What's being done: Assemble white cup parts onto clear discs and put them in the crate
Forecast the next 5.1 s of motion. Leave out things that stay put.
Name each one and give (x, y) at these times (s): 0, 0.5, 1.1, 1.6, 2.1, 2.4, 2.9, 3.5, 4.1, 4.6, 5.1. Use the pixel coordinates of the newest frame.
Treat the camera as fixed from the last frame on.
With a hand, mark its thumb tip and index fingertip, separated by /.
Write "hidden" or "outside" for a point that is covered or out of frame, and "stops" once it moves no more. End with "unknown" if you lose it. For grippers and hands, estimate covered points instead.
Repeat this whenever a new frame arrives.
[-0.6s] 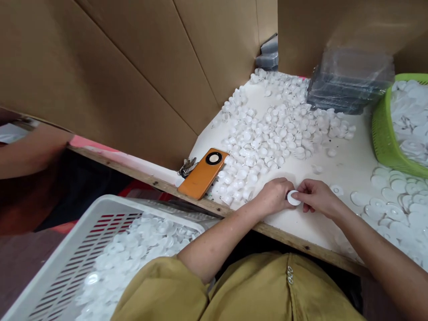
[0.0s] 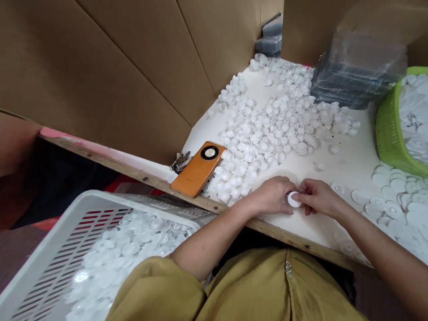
clear round disc: hidden hidden hidden (340, 185) (342, 185) (319, 199) (311, 197) (310, 198) (303, 201) (159, 238) hidden
small white cup part: hidden hidden hidden (257, 195) (307, 195) (304, 195) hidden hidden hidden hidden hidden
left hand: (298, 209)/(294, 199) (297, 204)/(295, 196) (164, 253)/(167, 244) (257, 200)/(258, 195) (306, 202)/(307, 196) (315, 205)/(312, 198) (313, 211)/(313, 192) (315, 204)/(310, 199) (305, 203)/(300, 201) (171, 240)/(170, 236) (315, 178)/(318, 173)
right hand: (292, 197)/(300, 196) (295, 196)/(301, 195) (335, 188)/(334, 184) (343, 186)/(337, 180) (342, 186)/(341, 181) (319, 196)/(320, 196) (309, 195)/(317, 196) (331, 185)/(332, 188) (395, 198)/(388, 187) (382, 196)/(379, 189) (378, 200)/(385, 204)

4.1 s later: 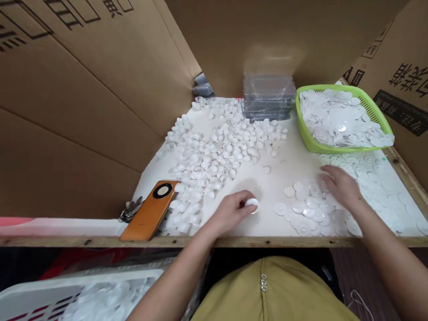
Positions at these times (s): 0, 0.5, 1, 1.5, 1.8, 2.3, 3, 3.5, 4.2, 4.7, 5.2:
clear round disc: (251, 205) (110, 304) hidden hidden hidden hidden hidden hidden hidden hidden hidden
clear round disc: hidden hidden hidden (262, 204) (260, 206) (258, 205) (257, 207) (258, 205) (259, 204) (252, 205) hidden
small white cup part: (266, 169) (266, 169) (264, 176) (256, 204) hidden hidden hidden hidden hidden hidden hidden
left hand: (252, 206)/(251, 206) (125, 301)/(126, 298) (265, 182)/(268, 177) (261, 210)/(259, 203) (261, 207)/(258, 205) (259, 215)/(257, 207) (259, 213)/(256, 207) (258, 209)/(254, 208) (263, 211)/(255, 205) (254, 213)/(255, 207) outside/(99, 312)
right hand: (322, 176)/(319, 170) (317, 178)/(316, 174) (310, 182)/(316, 184) (259, 203)/(261, 196) (256, 203)/(263, 202) (254, 203)/(262, 201) (251, 204)/(261, 204) (255, 203)/(265, 201) (256, 207)/(264, 201) (272, 146)/(274, 147) (234, 154)/(235, 148)

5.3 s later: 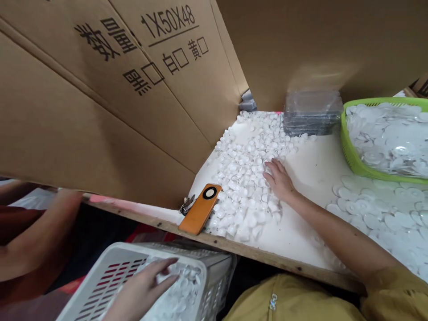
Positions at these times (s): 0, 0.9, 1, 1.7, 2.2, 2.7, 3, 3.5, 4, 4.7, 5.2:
clear round disc: hidden hidden hidden (319, 215) (297, 219) stops
small white cup part: hidden (281, 214) (280, 212) (298, 217) hidden hidden hidden hidden hidden hidden hidden
left hand: (178, 276)/(182, 265) (275, 206)/(277, 198) (279, 215)/(281, 206) (300, 223)/(302, 215) (298, 228)/(298, 219) (297, 226)/(297, 221) (295, 226)/(297, 221) (297, 227)/(297, 222) (293, 227)/(296, 222) (298, 227)/(297, 219) (299, 225)/(296, 215)
right hand: (268, 172)/(267, 164) (336, 207)/(333, 201) (337, 209)/(335, 200) (320, 213)/(321, 211) (296, 217)/(302, 217) stops

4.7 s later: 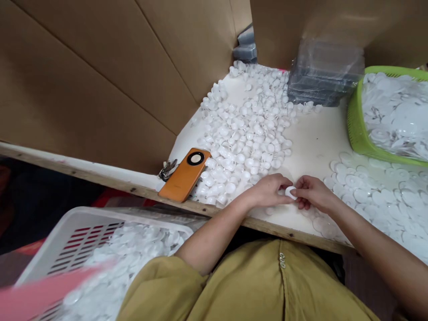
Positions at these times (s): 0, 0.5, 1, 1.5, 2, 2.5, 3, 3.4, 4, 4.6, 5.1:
clear round disc: (291, 192) (291, 194) (293, 195) (291, 192) (163, 245) hidden hidden hidden hidden hidden hidden
clear round disc: hidden hidden hidden hidden hidden (328, 184) (289, 194) (289, 193) (287, 192) (164, 230) hidden
small white cup part: hidden (269, 209) (269, 209) (269, 209) (269, 209) (277, 204) hidden hidden hidden hidden hidden
left hand: (292, 200)/(292, 192) (293, 197)/(290, 188) (295, 197)/(294, 191) (294, 202)/(293, 189) (170, 251)/(176, 238) (277, 211)/(283, 206) (292, 198)/(289, 194) (292, 199)/(288, 194) (291, 199)/(288, 190) (178, 233)/(181, 224) (267, 187)/(269, 183)
right hand: (289, 192)/(297, 189) (289, 193)/(296, 189) (294, 189)/(300, 188) (288, 191)/(297, 189) (343, 168)/(343, 169) (326, 182)/(330, 180) (287, 192)/(294, 191) (287, 191)/(294, 191) (286, 193)/(293, 190) (331, 169)/(336, 166) (339, 166)/(337, 166)

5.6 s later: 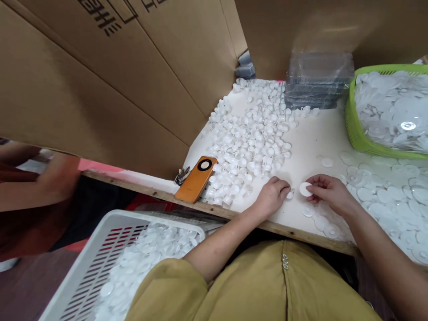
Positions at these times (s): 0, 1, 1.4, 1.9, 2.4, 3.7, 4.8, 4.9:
clear round disc: (306, 189) (288, 192) (287, 191) (181, 236) hidden hidden hidden hidden
clear round disc: hidden hidden hidden (326, 161) (310, 179) (288, 191) (196, 231) hidden
left hand: (289, 190)/(291, 190) (291, 201)/(287, 192) (290, 202)/(290, 192) (185, 236)/(190, 231) (271, 179)/(266, 178) (289, 195)/(288, 191) (199, 232)/(201, 228) (168, 244)/(169, 239)
right hand: (305, 187)/(307, 184) (285, 193)/(293, 192) (286, 192)/(292, 191) (325, 163)/(331, 161) (310, 178)/(311, 174) (286, 189)/(294, 190) (344, 155)/(343, 156) (340, 158)/(340, 156)

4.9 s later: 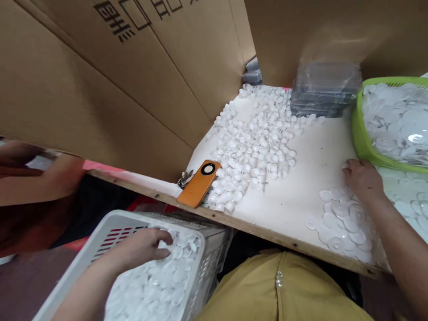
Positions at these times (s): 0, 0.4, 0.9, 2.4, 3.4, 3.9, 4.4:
clear round disc: hidden (320, 182) (292, 201) (291, 205) hidden hidden hidden
left hand: (168, 250)/(169, 245) (255, 190)/(262, 186) (295, 207)/(290, 204) (295, 215)/(291, 204) (215, 207)/(216, 204) (260, 178)/(263, 172) (264, 189)/(261, 189)
right hand: (345, 168)/(345, 165) (321, 180)/(324, 182) (289, 200)/(295, 199) (288, 206)/(297, 209) (311, 218)/(309, 217) (318, 205)/(316, 206) (317, 204)/(315, 205)

